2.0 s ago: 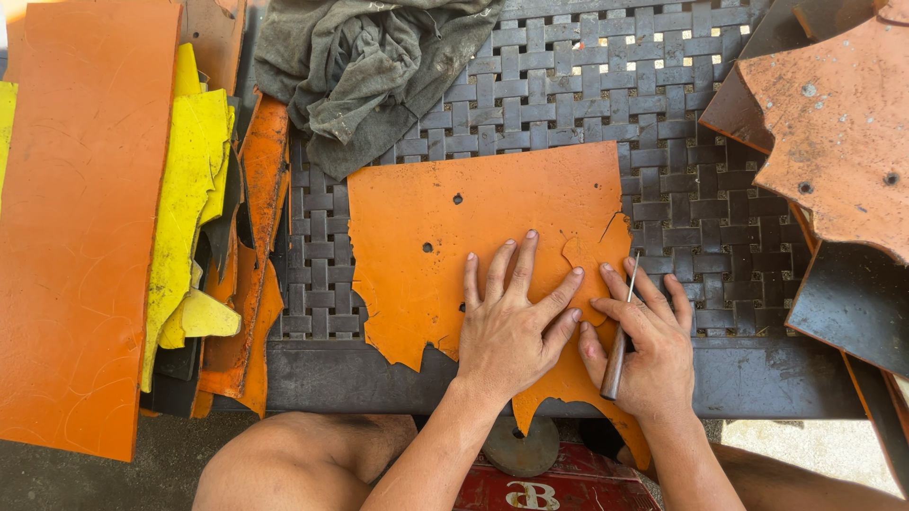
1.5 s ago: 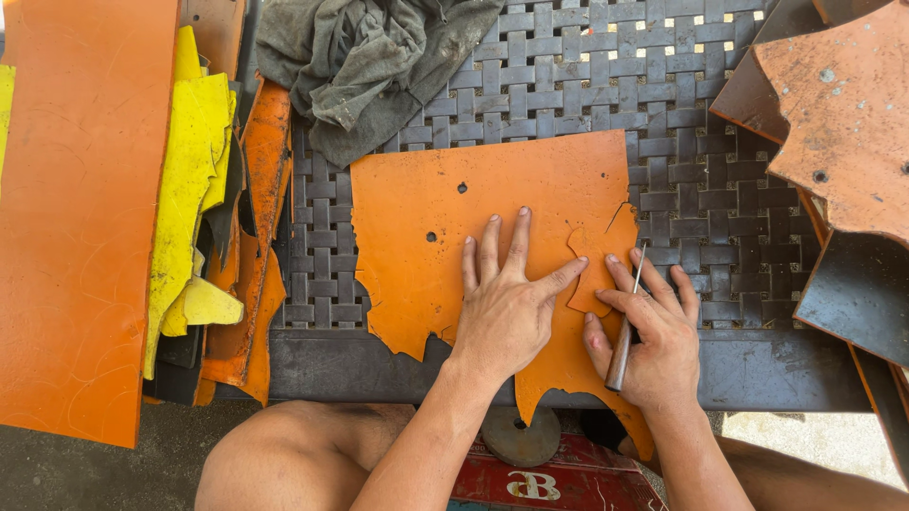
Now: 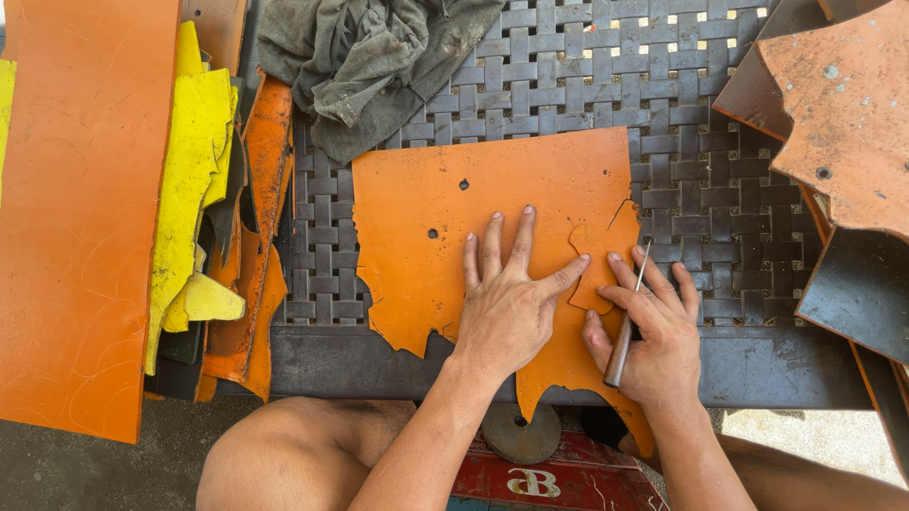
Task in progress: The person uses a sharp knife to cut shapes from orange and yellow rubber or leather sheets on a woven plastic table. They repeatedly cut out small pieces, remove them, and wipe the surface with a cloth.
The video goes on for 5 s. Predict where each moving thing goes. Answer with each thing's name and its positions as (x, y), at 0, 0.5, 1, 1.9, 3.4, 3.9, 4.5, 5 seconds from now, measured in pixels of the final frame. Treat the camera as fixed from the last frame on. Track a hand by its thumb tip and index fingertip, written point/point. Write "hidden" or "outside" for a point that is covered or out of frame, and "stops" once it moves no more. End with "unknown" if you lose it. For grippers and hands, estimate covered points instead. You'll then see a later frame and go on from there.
awl with brown wooden handle: (626, 329) (625, 330) (626, 329) (638, 328) (655, 381) (659, 405) (667, 394) (656, 234)
small curved orange template piece: (591, 271) (591, 272) (592, 272) (590, 237) (587, 238) hidden hidden (584, 286)
left hand: (555, 293)/(587, 268) (557, 293)/(588, 267) (557, 292)/(588, 267) (578, 302)/(584, 259) (578, 309)/(569, 303) (589, 280)/(587, 284) (592, 289)/(597, 288) (642, 298)/(623, 294)
right hand: (592, 316)/(604, 294) (592, 317)/(604, 296) (592, 316)/(604, 295) (611, 303)/(621, 290) (639, 327)/(624, 340) (625, 343)/(602, 339) (650, 329)/(649, 356) (585, 240)/(584, 257)

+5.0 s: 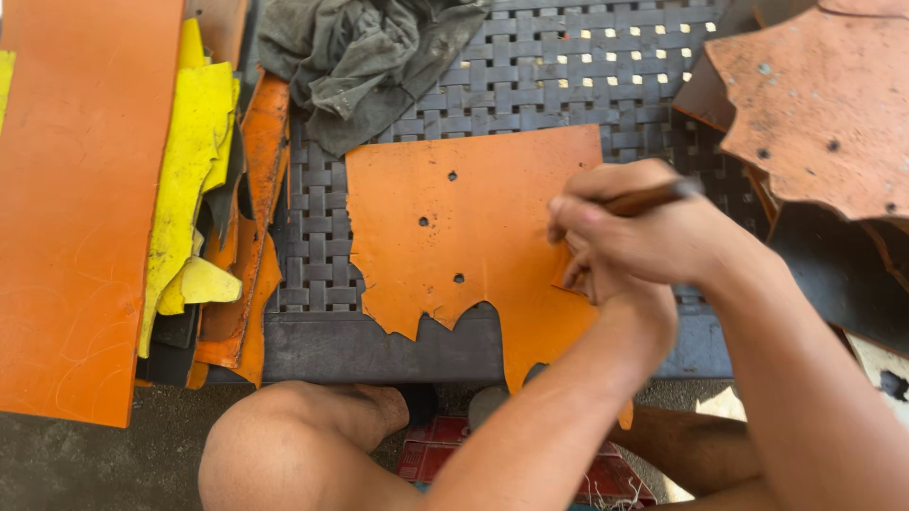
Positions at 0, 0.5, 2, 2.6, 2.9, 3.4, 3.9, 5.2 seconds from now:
awl with brown wooden handle: (632, 203) (554, 209) (543, 160) (614, 143) (672, 208) (602, 394) (599, 388) (551, 393)
small curved orange template piece: (565, 270) (559, 271) (563, 260) (565, 255) (559, 233) (495, 324) (509, 353) (478, 346)
jagged orange sheet with holes: (483, 224) (483, 224) (483, 224) (483, 224) (483, 224) (483, 224) (471, 227) (455, 229)
left hand: (618, 279)/(601, 277) (614, 298)/(603, 291) (590, 292)/(572, 271) (604, 278)/(584, 274) (575, 318)/(568, 310) (503, 367)/(471, 327) (471, 341)/(494, 334) (489, 383)/(458, 343)
right hand: (569, 209)/(568, 228) (515, 232)/(542, 257) (513, 179)/(543, 201) (573, 152)/(580, 175) (628, 185)/(618, 195) (566, 382)/(605, 362) (556, 382)/(588, 361) (509, 394)/(511, 371)

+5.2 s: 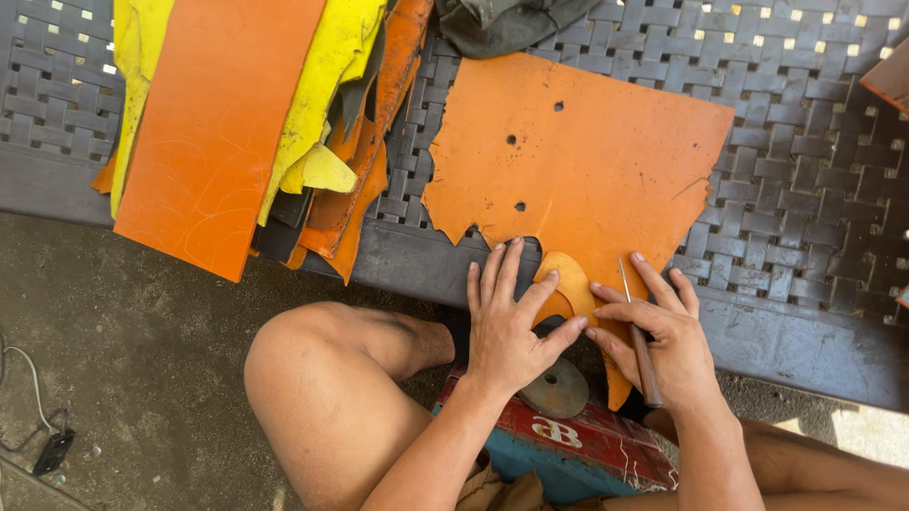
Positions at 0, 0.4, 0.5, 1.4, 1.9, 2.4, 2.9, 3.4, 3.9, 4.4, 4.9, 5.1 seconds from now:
awl with brown wooden handle: (639, 343) (639, 340) (639, 339) (640, 341) (640, 343) (640, 341) (682, 237) (618, 188) (657, 297) (642, 435) (615, 430) (617, 429)
small curved orange template piece: (572, 284) (570, 285) (571, 284) (573, 285) (574, 283) (575, 287) (569, 283) (571, 274) (572, 278) (556, 264) stops
left hand: (578, 320)/(553, 277) (577, 322)/(557, 279) (578, 323)/(557, 280) (578, 318)/(557, 276) (574, 320)/(558, 290) (578, 316)/(557, 285) (567, 332)/(555, 312) (564, 325)/(557, 278) (562, 320)/(557, 277) (575, 306)/(572, 312) (585, 311)/(585, 313) (583, 315)/(583, 317)
right hand: (593, 337)/(600, 315) (592, 335)/(601, 315) (592, 335)/(601, 315) (591, 334)/(601, 313) (592, 334)/(602, 315) (596, 332)/(605, 314) (631, 215)/(610, 232) (569, 194)/(570, 227) (608, 262)/(603, 279) (611, 380)/(600, 361) (581, 377)/(584, 361) (578, 379)/(584, 361)

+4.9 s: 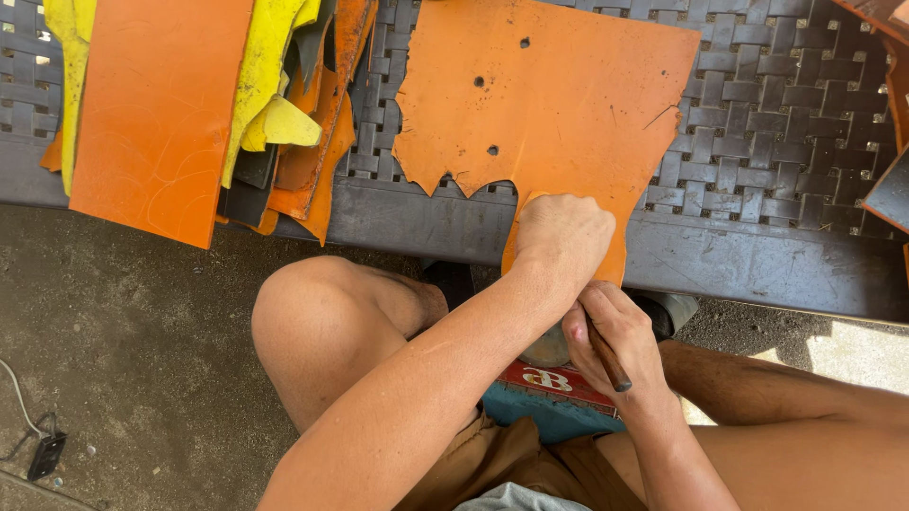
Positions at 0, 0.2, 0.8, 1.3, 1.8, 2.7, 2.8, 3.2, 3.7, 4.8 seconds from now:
awl with brown wooden handle: (604, 352) (605, 350) (737, 305) (521, 197) (496, 204) (504, 143) (502, 142) (628, 119) (723, 274) (654, 292)
small curved orange template piece: (537, 199) (534, 201) (525, 202) (546, 252) (542, 246) (535, 236) (535, 234) (526, 219) (518, 212) (609, 236)
left hand: (567, 248)/(567, 250) (565, 253)/(565, 255) (571, 249)/(575, 250) (599, 255)/(593, 249) (604, 258)/(598, 249) (609, 253)/(599, 240) (609, 253)/(598, 240) (588, 253)/(575, 239) (504, 250)/(486, 194) (602, 267)/(586, 228)
right hand: (567, 305)/(569, 292) (564, 307)/(569, 291) (693, 238)/(665, 219) (490, 229)/(529, 237) (483, 233)/(504, 237) (473, 170)/(495, 191) (469, 168)/(489, 191) (567, 126)/(591, 128) (678, 242)/(688, 230) (624, 282)/(627, 253)

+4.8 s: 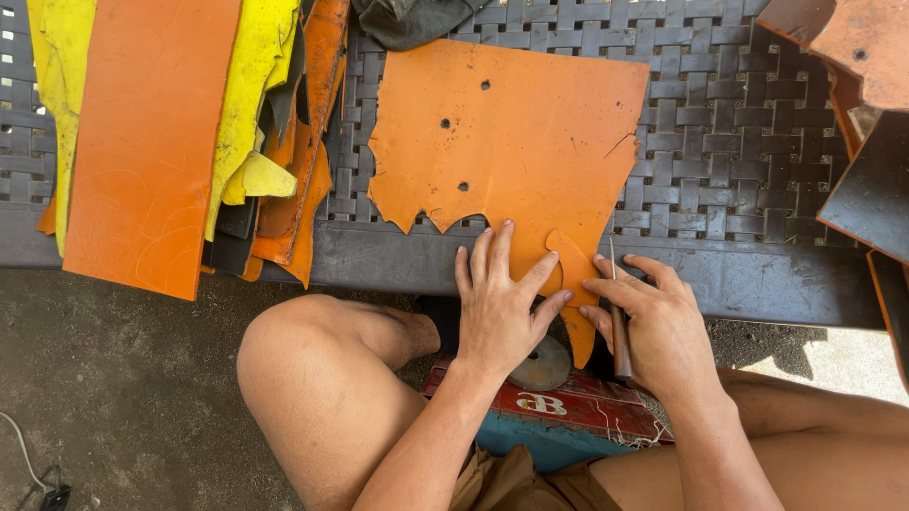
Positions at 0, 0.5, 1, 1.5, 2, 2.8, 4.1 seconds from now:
awl with brown wooden handle: (619, 321) (617, 322) (615, 314) (613, 313) (666, 285) (638, 227) (620, 375)
left hand: (569, 297)/(552, 260) (537, 288)/(554, 253) (545, 284)/(552, 256) (554, 293)/(547, 254) (557, 310)/(551, 273) (562, 309)/(551, 286) (568, 289)/(567, 285)
right hand: (590, 313)/(591, 283) (586, 311)/(592, 284) (584, 312)/(590, 280) (584, 312)/(590, 283) (613, 264)/(611, 256) (590, 205)/(581, 225) (578, 320)/(570, 320)

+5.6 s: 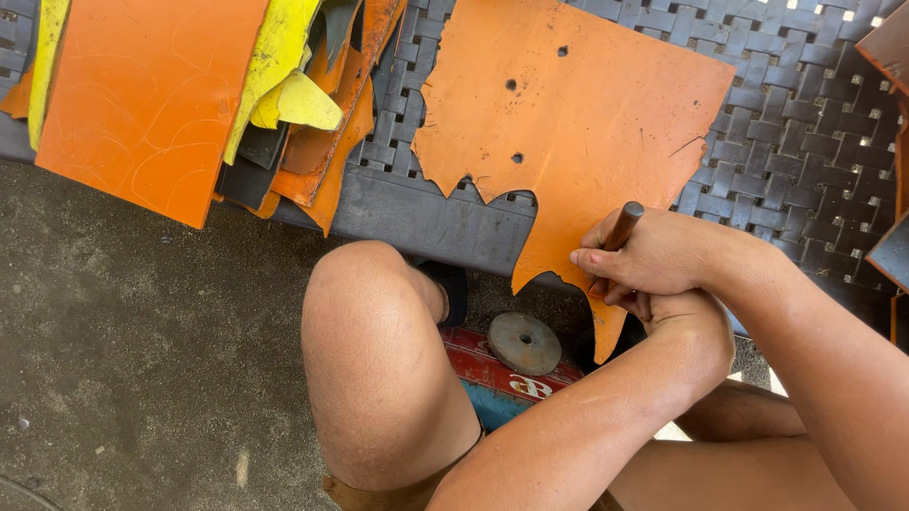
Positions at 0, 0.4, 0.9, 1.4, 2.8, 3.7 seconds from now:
awl with brown wooden handle: (618, 238) (584, 243) (632, 166) (600, 177) (669, 354) (803, 348)
small curved orange template piece: (602, 295) (608, 295) (610, 276) (604, 277) (544, 229) (450, 176)
jagged orange sheet with holes: (571, 125) (571, 125) (571, 125) (571, 125) (571, 125) (659, 131)
left hand: (653, 317)/(642, 309) (646, 319)/(638, 312) (626, 301)/(618, 292) (618, 304)/(619, 288) (563, 254)/(511, 230) (500, 217)/(478, 236)
right hand: (570, 254)/(592, 278) (583, 254)/(600, 260) (573, 184)/(593, 211) (558, 202)/(590, 226) (623, 343)/(676, 340) (733, 337)/(788, 345)

